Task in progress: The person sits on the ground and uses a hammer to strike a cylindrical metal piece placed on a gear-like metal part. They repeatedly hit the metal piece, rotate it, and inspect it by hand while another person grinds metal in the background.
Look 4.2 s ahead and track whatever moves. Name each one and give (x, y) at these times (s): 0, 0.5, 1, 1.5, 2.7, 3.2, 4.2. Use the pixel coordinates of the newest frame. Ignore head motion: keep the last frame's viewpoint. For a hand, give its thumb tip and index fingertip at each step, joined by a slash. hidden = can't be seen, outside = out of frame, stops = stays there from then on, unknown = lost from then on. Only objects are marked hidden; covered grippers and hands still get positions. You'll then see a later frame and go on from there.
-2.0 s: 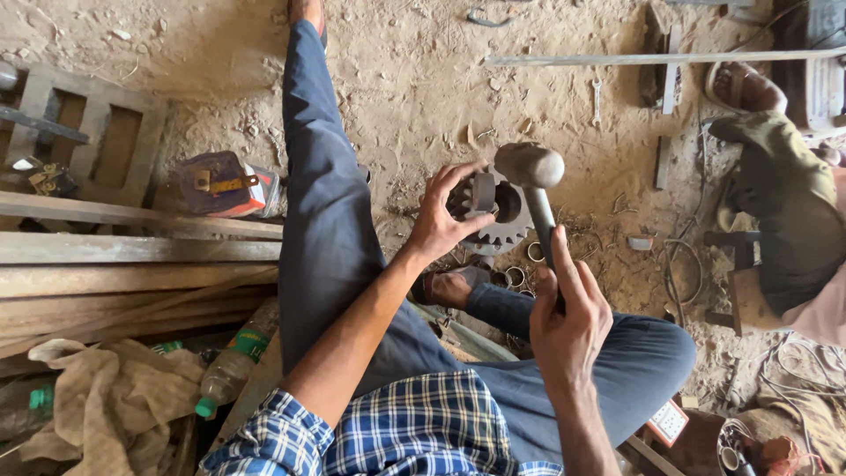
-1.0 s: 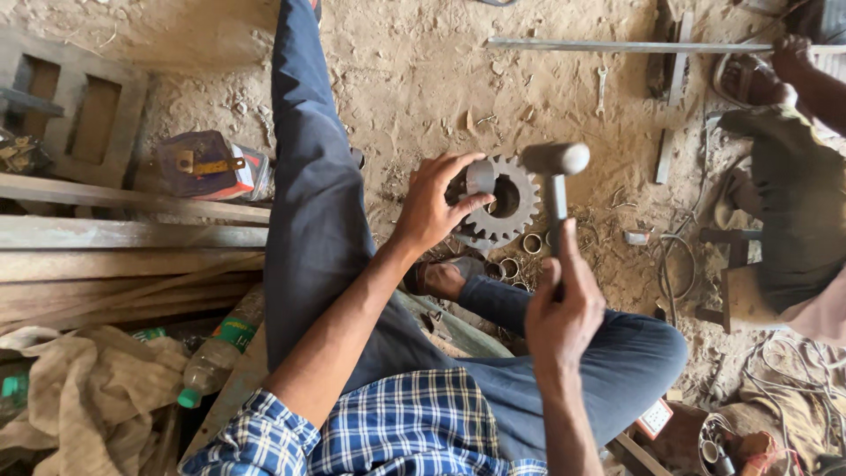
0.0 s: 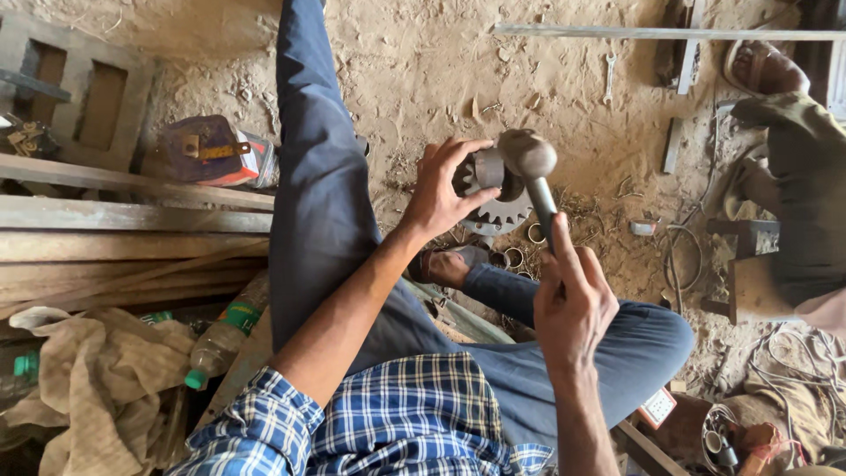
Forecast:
metal-handled hammer: (539, 194) (541, 195) (556, 191) (527, 194) (523, 186) (526, 174) (563, 169)
right hand: (554, 260)/(564, 217) (547, 256)/(562, 217) (557, 252)/(576, 211) (545, 256)/(550, 212) (536, 252)/(547, 210) (536, 246)/(552, 201) (567, 239)/(586, 193)

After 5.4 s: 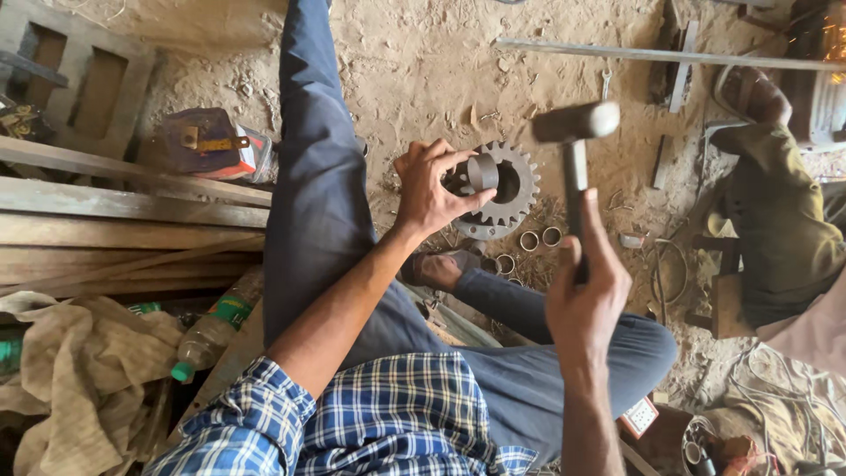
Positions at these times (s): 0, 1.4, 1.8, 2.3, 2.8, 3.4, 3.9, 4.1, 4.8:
metal-handled hammer: (576, 172) (567, 191) (589, 177) (581, 184) (559, 190) (581, 180) (542, 186) (582, 168) (512, 174)
left hand: (492, 197)/(472, 155) (494, 193)/(477, 145) (496, 194)/(476, 149) (496, 191)/(477, 138) (494, 189)/(472, 143) (495, 196)/(479, 153) (493, 203)/(481, 160) (490, 199)/(476, 156) (483, 189)/(457, 151)
right hand: (571, 239)/(595, 197) (562, 255)/(583, 216) (576, 247)/(604, 207) (569, 249)/(596, 210) (559, 257)/(581, 216) (565, 244)/(595, 203) (541, 238)/(555, 193) (576, 243)/(601, 196) (532, 241)/(534, 206)

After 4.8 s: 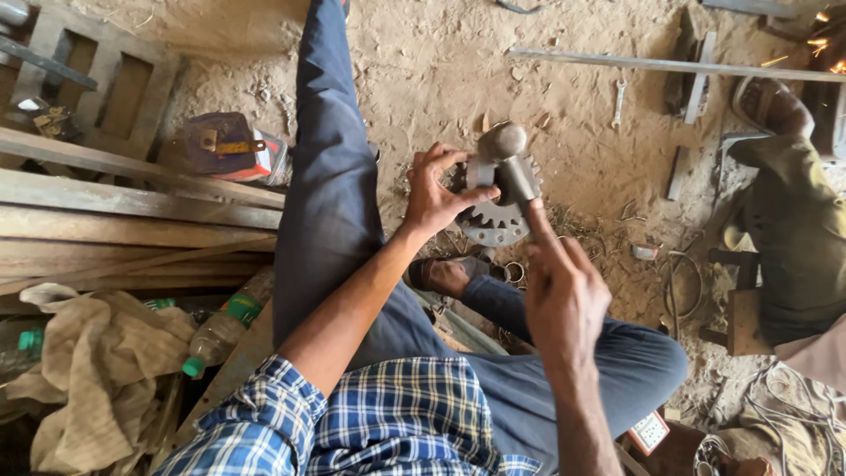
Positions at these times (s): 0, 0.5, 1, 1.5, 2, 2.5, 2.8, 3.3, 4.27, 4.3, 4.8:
metal-handled hammer: (521, 180) (546, 190) (545, 215) (552, 192) (569, 186) (539, 196) (570, 175) (569, 182) (577, 177) (579, 177) (585, 179)
short cylindrical metal ring: (480, 173) (464, 154) (479, 165) (482, 162) (481, 165) (484, 167) (475, 158) (480, 166) stops
left hand: (493, 196)/(468, 159) (484, 176)/(464, 136) (492, 184)/(479, 136) (491, 188)/(484, 140) (494, 186)/(481, 145) (493, 190)/(487, 146) (486, 178)/(475, 140) (489, 185)/(478, 148) (493, 179)/(482, 142) (493, 181)/(483, 143) (494, 186)/(480, 140)
right hand: (540, 246)/(542, 212) (554, 254)/(570, 210) (550, 276)/(566, 237) (553, 255)/(573, 215) (565, 253)/(589, 210) (542, 252)/(557, 215) (569, 244)/(592, 203) (563, 241)/(585, 201) (573, 241)/(595, 198) stops

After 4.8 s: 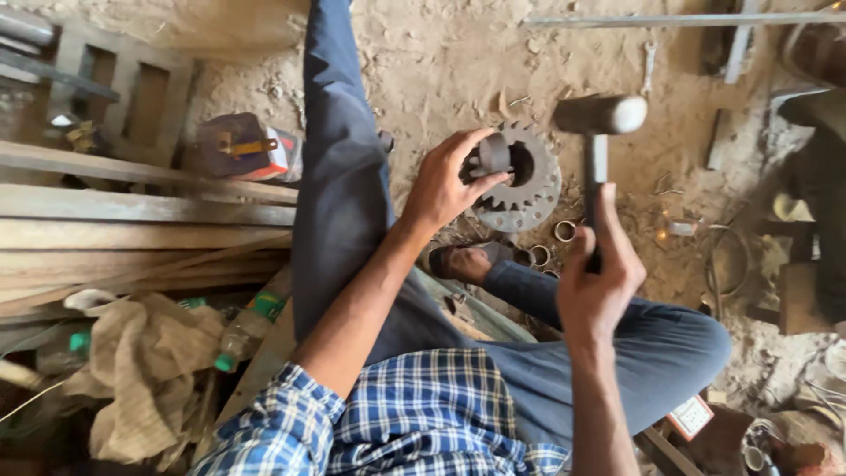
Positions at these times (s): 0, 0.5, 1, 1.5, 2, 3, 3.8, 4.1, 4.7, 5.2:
metal-handled hammer: (596, 163) (559, 171) (526, 214) (538, 223) (553, 233) (557, 252) stops
short cylindrical metal ring: (493, 153) (497, 161) (439, 157) (469, 158) (252, 179) hidden hidden hidden hidden hidden
short cylindrical metal ring: hidden hidden hidden hidden hidden hidden hidden hidden (619, 217) (649, 240)
left hand: (501, 175)/(485, 127) (511, 182)/(487, 138) (421, 138)/(442, 138) (458, 130)/(483, 143) (269, 179)/(253, 152) (507, 178)/(498, 119) (491, 222)/(494, 169) (499, 221)/(506, 166) (546, 180)/(543, 130) (572, 192)/(586, 166)
right hand: (586, 223)/(610, 179) (562, 232)/(581, 185) (553, 269)/(545, 222) (545, 286)/(559, 238) (560, 295)/(565, 239) (615, 213)/(618, 203) (490, 239)/(490, 231) (507, 238)/(511, 229) (632, 233)/(646, 205) (672, 247)/(677, 234)

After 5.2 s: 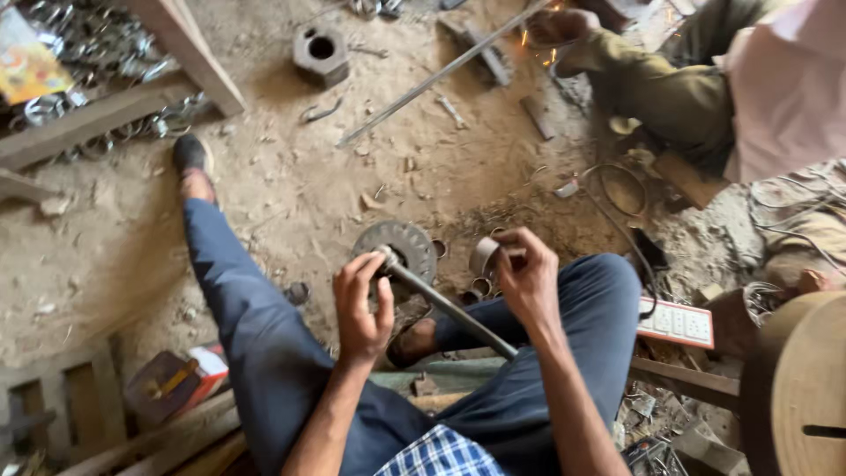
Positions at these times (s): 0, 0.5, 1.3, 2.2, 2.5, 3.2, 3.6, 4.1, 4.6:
short cylindrical metal ring: (485, 257) (463, 234) (468, 244) (455, 254) (448, 266) (452, 263) (444, 270) stops
left hand: (385, 276)/(379, 253) (339, 276)/(328, 257) (326, 282)/(326, 270) (333, 278)/(340, 271) (332, 280)/(341, 271) (336, 276)/(337, 277) (335, 279)/(339, 280) stops
right hand: (503, 250)/(499, 239) (479, 234)/(478, 220) (478, 246)/(470, 238) (467, 260)/(461, 250) (464, 262)/(457, 254) (464, 265)/(465, 251) (451, 270)/(451, 257) stops

